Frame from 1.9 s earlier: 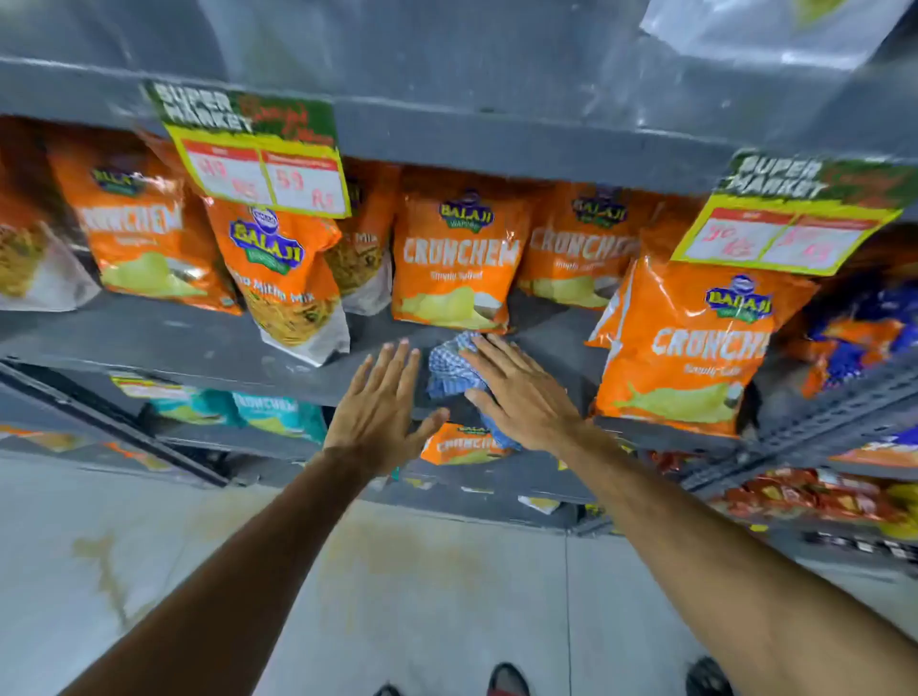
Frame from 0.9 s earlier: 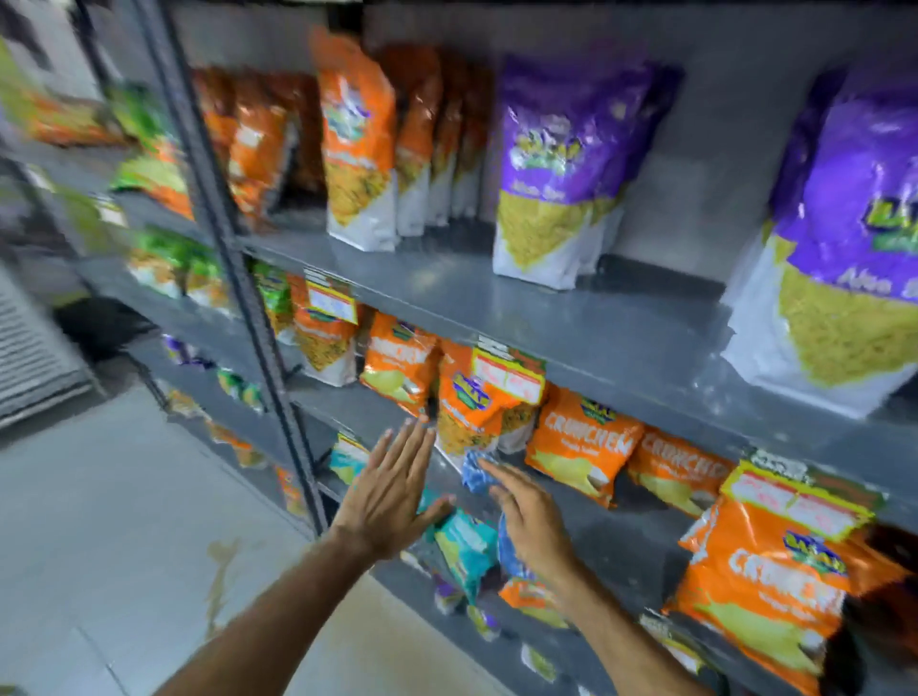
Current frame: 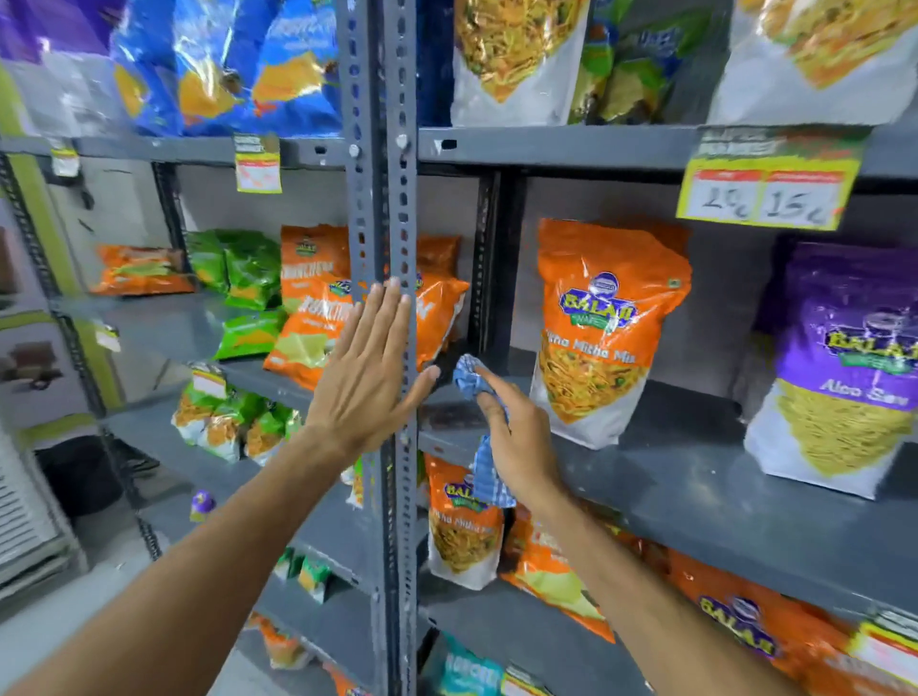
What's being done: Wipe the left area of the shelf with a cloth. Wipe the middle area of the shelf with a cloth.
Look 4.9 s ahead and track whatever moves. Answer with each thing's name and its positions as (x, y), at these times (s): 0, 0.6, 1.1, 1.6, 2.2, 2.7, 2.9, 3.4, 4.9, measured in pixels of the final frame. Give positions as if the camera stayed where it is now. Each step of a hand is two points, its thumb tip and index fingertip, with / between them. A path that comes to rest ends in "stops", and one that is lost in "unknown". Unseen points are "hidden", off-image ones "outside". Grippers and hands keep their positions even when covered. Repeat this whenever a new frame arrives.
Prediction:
blue checkered cloth: (483, 438) (505, 371) (477, 413) (499, 379) (472, 438) (474, 454) (472, 434) (669, 523) (735, 532)
left hand: (431, 364)/(398, 294) (426, 325)/(401, 274) (427, 327)/(400, 273) (425, 327)/(400, 275) (424, 325)/(400, 273) (421, 325)/(399, 274) (435, 363)/(434, 313) (541, 456)/(504, 400) (548, 461)/(507, 404)
right hand: (483, 394)/(478, 366) (503, 342)/(516, 341) (471, 376)/(458, 383) (492, 353)/(499, 358) (467, 417)/(444, 405) (443, 410)/(425, 399) (484, 441)/(460, 425) (646, 468)/(616, 446) (696, 488)/(662, 473)

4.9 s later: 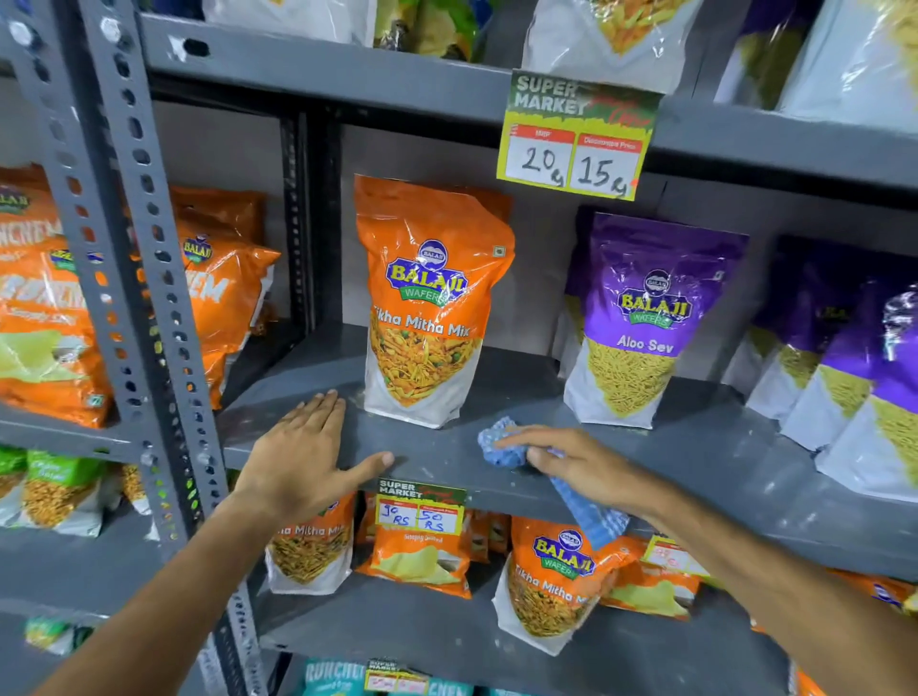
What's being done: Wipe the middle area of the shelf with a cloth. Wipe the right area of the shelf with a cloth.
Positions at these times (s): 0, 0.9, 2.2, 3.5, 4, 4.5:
blue checkered cloth: (562, 485) (582, 489) (740, 525) (753, 521) (800, 527) (767, 587)
left hand: (388, 455)/(339, 394) (387, 453)/(338, 397) (640, 532)/(572, 422) (645, 527)/(572, 429) stops
right hand: (529, 451)/(500, 443) (553, 439)/(527, 423) (705, 464)/(682, 440) (721, 477)/(684, 461) (773, 474)/(745, 452) (715, 520)/(681, 501)

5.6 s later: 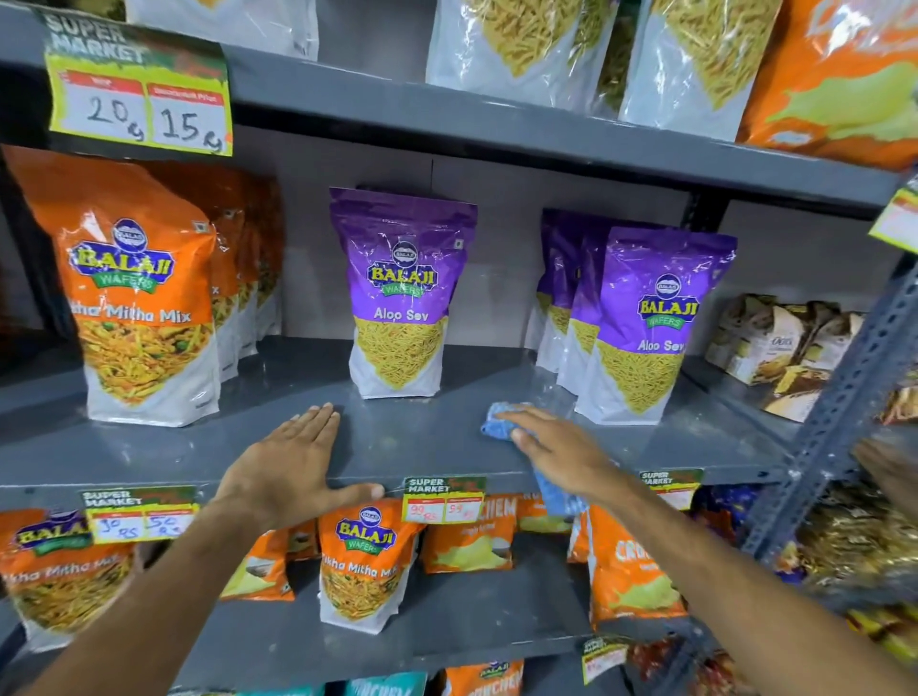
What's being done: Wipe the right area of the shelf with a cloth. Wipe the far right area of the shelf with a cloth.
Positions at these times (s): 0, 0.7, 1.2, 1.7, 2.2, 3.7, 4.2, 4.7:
blue checkered cloth: (538, 471) (518, 522) (721, 525) (685, 400) hidden (690, 412) (666, 391) (715, 449)
left hand: (377, 488)/(337, 405) (446, 515)/(411, 425) (644, 479)/(562, 399) (630, 474)/(555, 400) (631, 477)/(557, 402) (630, 474)/(559, 400) (622, 477)/(556, 403) (637, 473)/(557, 403)
right hand: (516, 431)/(499, 415) (480, 498)/(465, 479) (667, 472)/(649, 454) (679, 361)/(670, 359) (632, 358)/(620, 358) (667, 379)/(647, 375) (632, 356)/(629, 358) (713, 416)/(688, 399)

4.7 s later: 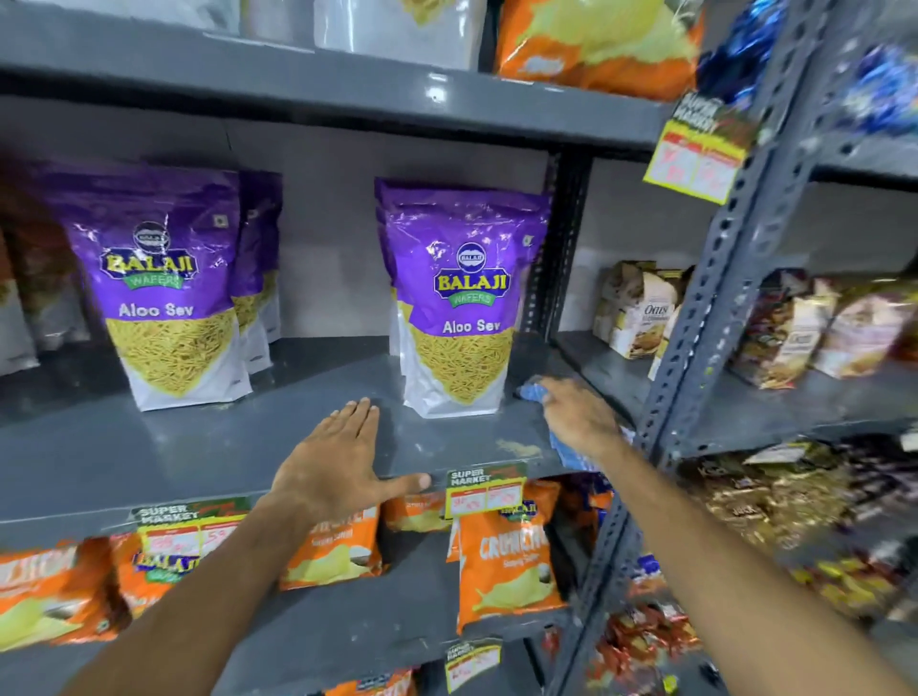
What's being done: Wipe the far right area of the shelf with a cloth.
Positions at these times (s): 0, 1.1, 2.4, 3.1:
blue checkered cloth: (559, 435) (341, 537) (234, 535) (327, 670)
left hand: (427, 477)/(374, 398) (287, 568)/(238, 458) (145, 599)/(87, 493) outside/(226, 674)
right hand: (555, 398)/(537, 381) (313, 489)/(280, 467) (172, 492)/(155, 469) (314, 657)/(298, 634)

